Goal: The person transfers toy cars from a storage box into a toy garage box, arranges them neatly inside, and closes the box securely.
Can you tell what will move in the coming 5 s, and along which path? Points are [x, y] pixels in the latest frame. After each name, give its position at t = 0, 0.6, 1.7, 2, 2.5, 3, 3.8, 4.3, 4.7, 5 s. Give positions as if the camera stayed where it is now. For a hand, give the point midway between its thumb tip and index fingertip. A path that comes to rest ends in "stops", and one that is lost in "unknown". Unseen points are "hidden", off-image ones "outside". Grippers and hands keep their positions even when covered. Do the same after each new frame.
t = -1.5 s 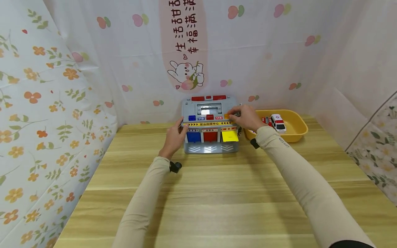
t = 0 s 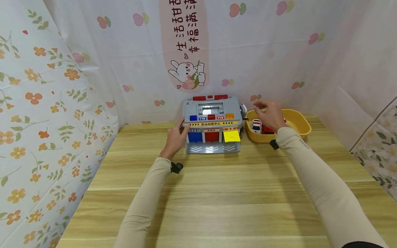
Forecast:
right hand: [257, 106] [271, 110] [281, 119] [281, 124] [281, 124] [281, 124] [282, 122] [283, 120] stops

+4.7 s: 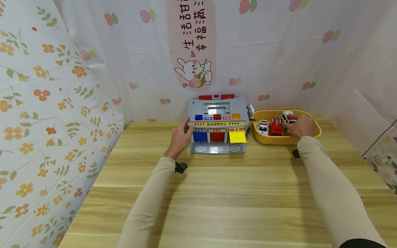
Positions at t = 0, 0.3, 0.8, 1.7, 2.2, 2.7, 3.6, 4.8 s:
white toy ambulance: [289, 118] [289, 118] [291, 118] [279, 124] [273, 126] [267, 131] [259, 137] [250, 147]
right hand: [290, 120] [290, 120] [292, 121] [283, 126] [276, 128] [272, 134] [263, 140] [254, 151]

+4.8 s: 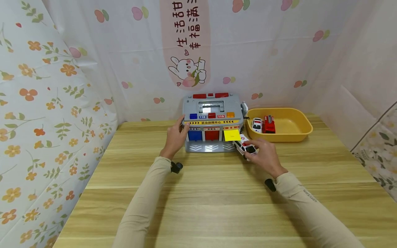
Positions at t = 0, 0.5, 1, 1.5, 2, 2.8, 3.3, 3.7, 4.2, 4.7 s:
white toy ambulance: [244, 145] [239, 147] [237, 147] [236, 145] [234, 146] [230, 147] [231, 148] [231, 148] [231, 148] hidden
right hand: [248, 148] [241, 148] [241, 144] [240, 141] [238, 143] [237, 150] [237, 156] [236, 161] [234, 162] [234, 153]

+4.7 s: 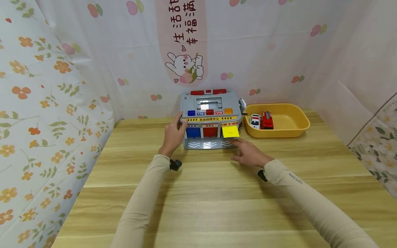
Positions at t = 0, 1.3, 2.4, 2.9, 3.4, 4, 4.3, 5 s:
right hand: [232, 150] [244, 134] [237, 123] [236, 123] [237, 122] [235, 123] stops

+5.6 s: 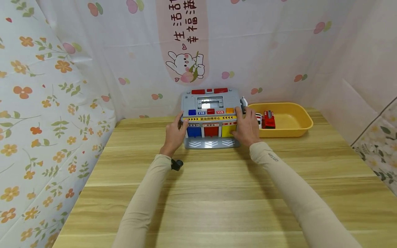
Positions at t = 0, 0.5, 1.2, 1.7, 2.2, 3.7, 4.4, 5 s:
right hand: [236, 120] [236, 119] [236, 119] [236, 120] [236, 120] [227, 114] [217, 117] [216, 118]

